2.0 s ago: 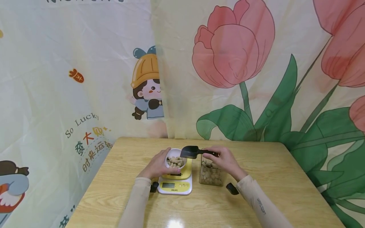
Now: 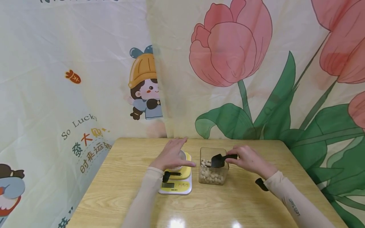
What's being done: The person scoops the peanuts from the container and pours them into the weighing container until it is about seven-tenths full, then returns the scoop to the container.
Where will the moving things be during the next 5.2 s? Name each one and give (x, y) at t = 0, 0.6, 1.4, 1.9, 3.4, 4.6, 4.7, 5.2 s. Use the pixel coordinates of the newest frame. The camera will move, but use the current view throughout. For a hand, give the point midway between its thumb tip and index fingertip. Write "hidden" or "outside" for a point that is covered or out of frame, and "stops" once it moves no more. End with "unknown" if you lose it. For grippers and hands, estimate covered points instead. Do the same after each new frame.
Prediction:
black plastic scoop: (221, 160) (221, 159) (216, 160) stops
left hand: (190, 151) (206, 159) stops
right hand: (225, 160) (224, 158) (220, 162) (218, 162) (216, 161) (219, 162) (219, 162) (223, 161)

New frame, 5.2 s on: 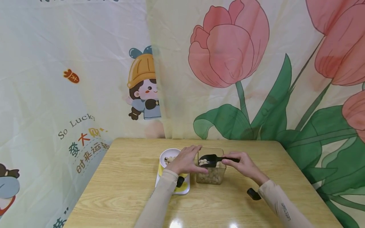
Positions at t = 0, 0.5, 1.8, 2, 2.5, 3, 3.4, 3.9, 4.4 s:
black plastic scoop: (214, 160) (217, 157) (212, 147) (203, 145) (191, 151) (191, 153) (194, 150) (203, 149) (218, 149)
left hand: (204, 159) (204, 158) (171, 159) stops
right hand: (221, 161) (226, 159) (221, 148) (212, 146) (195, 151) (195, 153) (201, 151) (212, 151) (227, 150)

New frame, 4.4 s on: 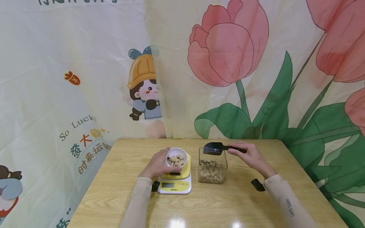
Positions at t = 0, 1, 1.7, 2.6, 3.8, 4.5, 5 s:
black plastic scoop: (219, 148) (220, 161) (220, 160) (219, 158) (217, 160) (218, 161) (214, 161)
left hand: (173, 158) (177, 154) (207, 158) stops
right hand: (228, 149) (222, 161) (222, 160) (222, 159) (220, 162) (219, 164) (214, 164)

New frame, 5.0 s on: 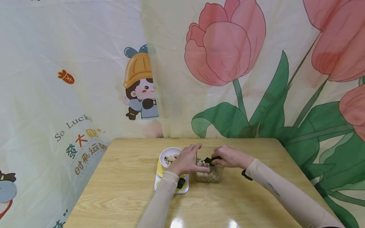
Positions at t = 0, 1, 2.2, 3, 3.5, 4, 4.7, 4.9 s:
black plastic scoop: (211, 161) (210, 159) (217, 158) (216, 157) (213, 149) (193, 145) (187, 153) (187, 153)
left hand: (205, 158) (204, 157) (204, 157) (170, 156) stops
right hand: (212, 164) (213, 159) (224, 160) (224, 160) (221, 150) (200, 146) (189, 154) (190, 154)

